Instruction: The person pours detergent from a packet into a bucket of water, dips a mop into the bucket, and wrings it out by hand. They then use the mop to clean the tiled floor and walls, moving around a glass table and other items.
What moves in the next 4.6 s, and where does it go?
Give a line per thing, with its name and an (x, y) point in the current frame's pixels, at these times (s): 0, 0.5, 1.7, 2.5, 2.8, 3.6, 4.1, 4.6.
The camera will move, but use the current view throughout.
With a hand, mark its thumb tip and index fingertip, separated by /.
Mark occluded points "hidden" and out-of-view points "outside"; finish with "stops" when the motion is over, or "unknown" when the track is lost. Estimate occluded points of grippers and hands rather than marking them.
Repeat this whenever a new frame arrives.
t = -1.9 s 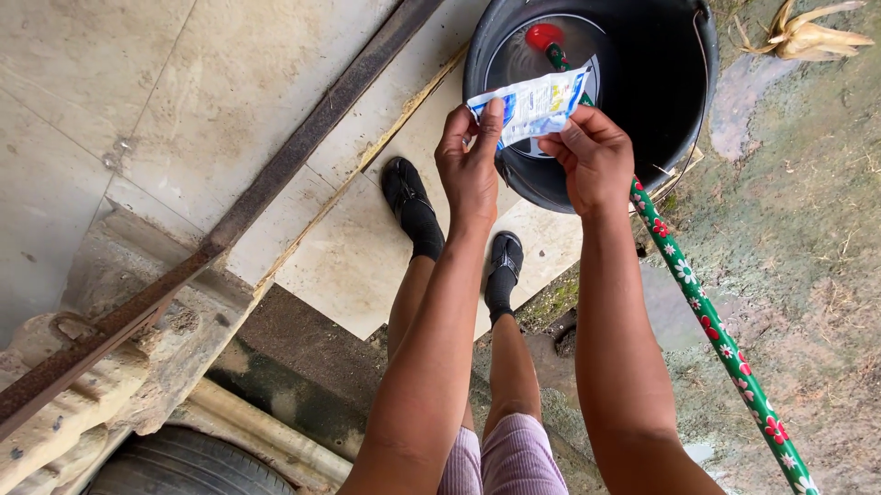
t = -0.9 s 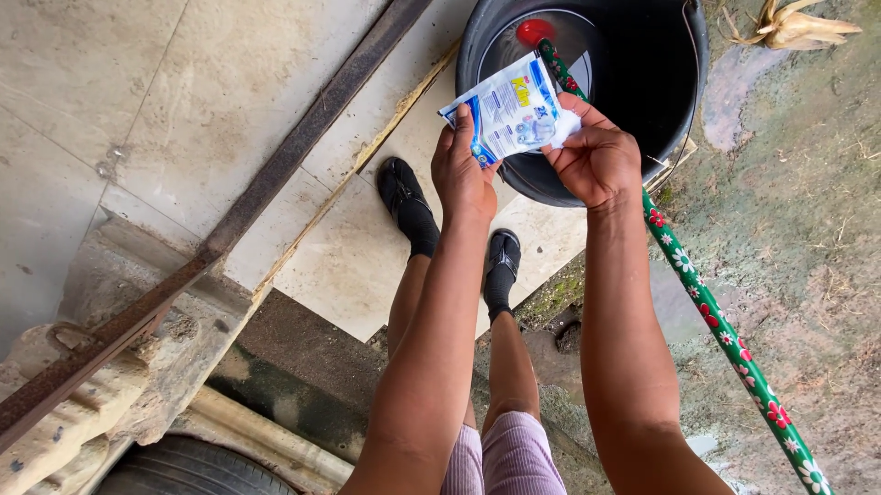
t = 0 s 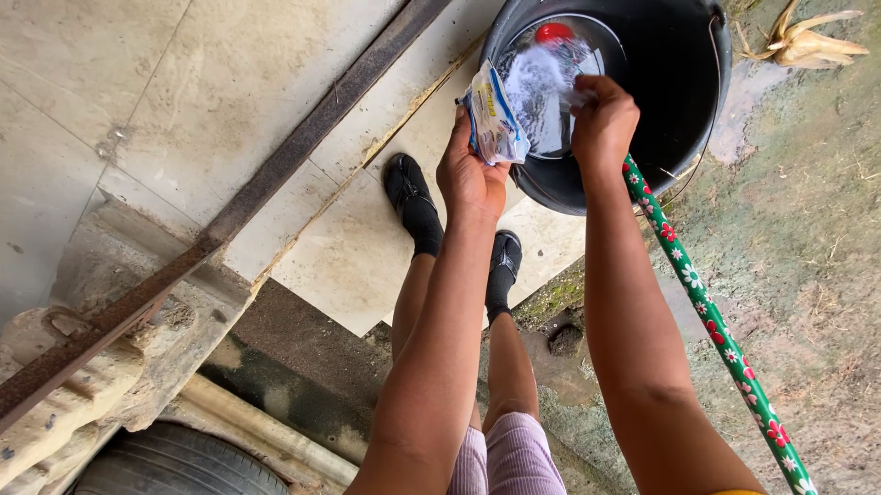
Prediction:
blue and white detergent packet: (496, 115) (507, 104) (529, 101) (510, 109) (516, 103) outside outside outside
string mop with green floral handle: (684, 267) (684, 267) (684, 267) (684, 267) (684, 267) (684, 267) (684, 267) (657, 246)
left hand: (455, 115)/(473, 99) (457, 103)/(466, 97) (506, 97)/(499, 85) (476, 111)/(486, 103) (471, 104)/(479, 95) (388, 89)/(402, 87) (383, 73)/(400, 64) (507, 112)/(531, 108)
right hand: (592, 104)/(578, 81) (588, 120)/(580, 98) (558, 122)/(544, 104) (577, 142)/(562, 106) (567, 109)/(566, 90) outside outside (591, 139)/(600, 119)

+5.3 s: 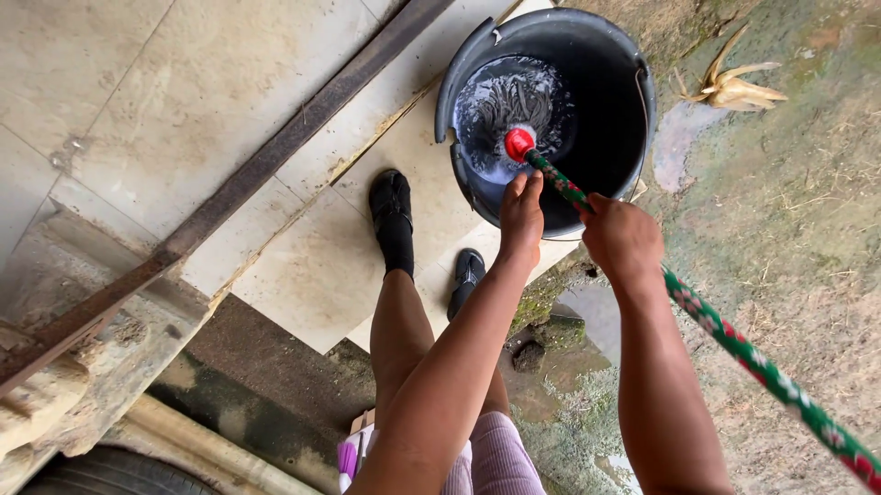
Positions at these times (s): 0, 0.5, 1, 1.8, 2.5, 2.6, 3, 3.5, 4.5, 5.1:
string mop with green floral handle: (663, 278) (641, 245) (649, 258) (583, 223) (554, 206) (541, 190) (597, 244) (627, 276) (577, 220) (581, 259)
left hand: (536, 172)/(529, 169) (520, 167)/(519, 162) (515, 162)/(512, 156) (522, 164)/(520, 155) (520, 167)/(515, 154) (517, 170)/(513, 157) (518, 165)/(516, 154) (512, 166)/(507, 153) (506, 159)/(503, 146) (512, 159)/(507, 142)
right hand: (584, 208)/(591, 194) (542, 186)/(552, 186) (580, 192)/(592, 182) (550, 201)/(563, 207) (530, 176)/(534, 185) (515, 165)/(525, 178) (571, 200)/(570, 223) (554, 208)/(559, 216) (558, 200)/(577, 164) (572, 186)/(564, 191)

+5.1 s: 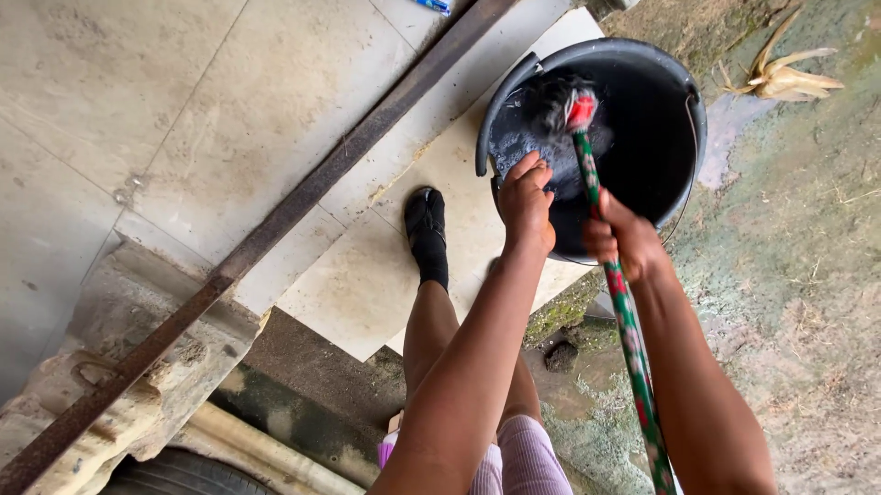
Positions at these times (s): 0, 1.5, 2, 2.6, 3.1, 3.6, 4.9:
string mop with green floral handle: (614, 272) (598, 305) (589, 270) (569, 261) (582, 249) (589, 242) (567, 270)
left hand: (541, 172)/(536, 154) (568, 184)/(572, 174) (586, 194)/(590, 181) (573, 209)/(585, 186) (590, 199)/(582, 155) (595, 192)/(587, 159) (572, 214)/(570, 191)
right hand: (603, 197)/(595, 202) (624, 351)/(586, 341) (614, 265)/(564, 273) (611, 108)/(561, 90) (645, 137)/(589, 130) (562, 163)/(574, 143) (538, 302)/(539, 292)

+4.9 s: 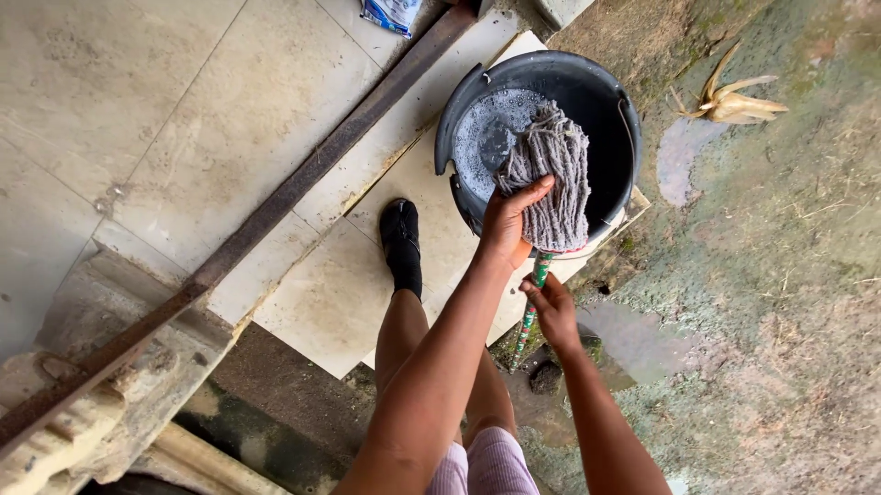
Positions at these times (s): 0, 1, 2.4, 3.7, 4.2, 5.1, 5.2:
string mop with green floral handle: (546, 247) (378, 355) hidden hidden hidden hidden hidden
left hand: (546, 183)/(544, 165) (17, 299)/(73, 238) unknown
right hand: (523, 287)/(523, 279) (555, 447)/(578, 435) unknown

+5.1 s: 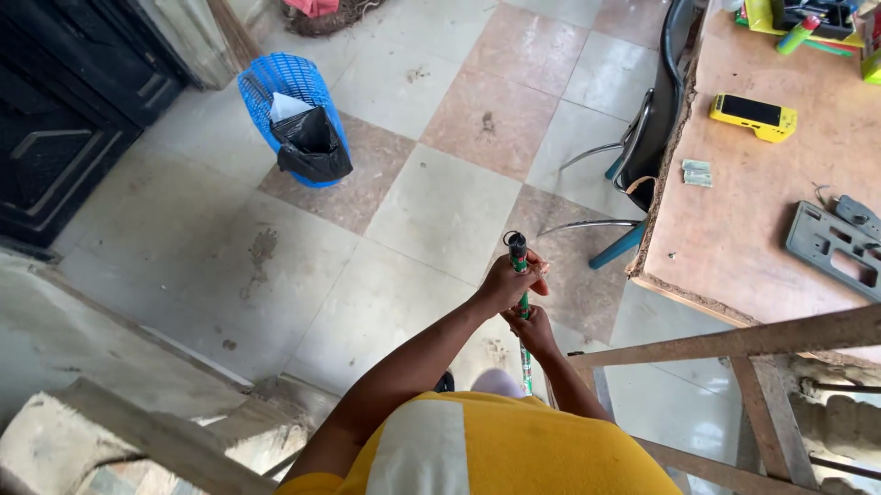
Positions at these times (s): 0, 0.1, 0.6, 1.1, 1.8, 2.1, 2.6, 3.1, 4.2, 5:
string mop with green floral handle: (523, 313) (526, 303) (552, 221) (575, 108) outside outside outside outside outside outside
left hand: (545, 267)/(543, 270) (548, 258)/(547, 260) (575, 187)/(570, 192) (606, 51)/(599, 69) outside outside outside outside outside outside
right hand: (504, 310)/(514, 325) (507, 300)/(516, 316) (530, 240)/(539, 254) (550, 140)/(561, 148) (533, 10)/(543, 16) outside outside outside outside outside

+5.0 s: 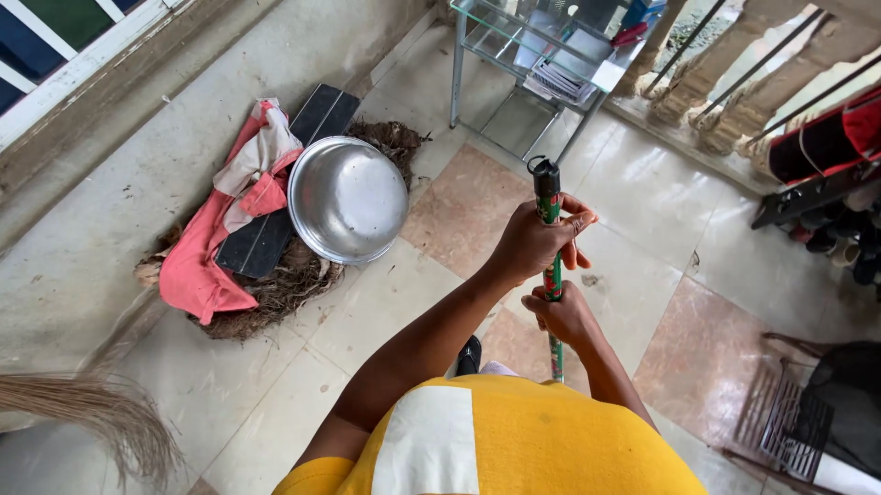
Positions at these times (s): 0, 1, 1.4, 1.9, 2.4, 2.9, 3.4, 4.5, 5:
string mop with green floral handle: (552, 278) outside outside outside outside outside outside outside outside
left hand: (590, 218)/(589, 221) outside outside outside outside outside outside outside outside
right hand: (526, 300)/(545, 318) outside outside outside outside outside outside outside outside

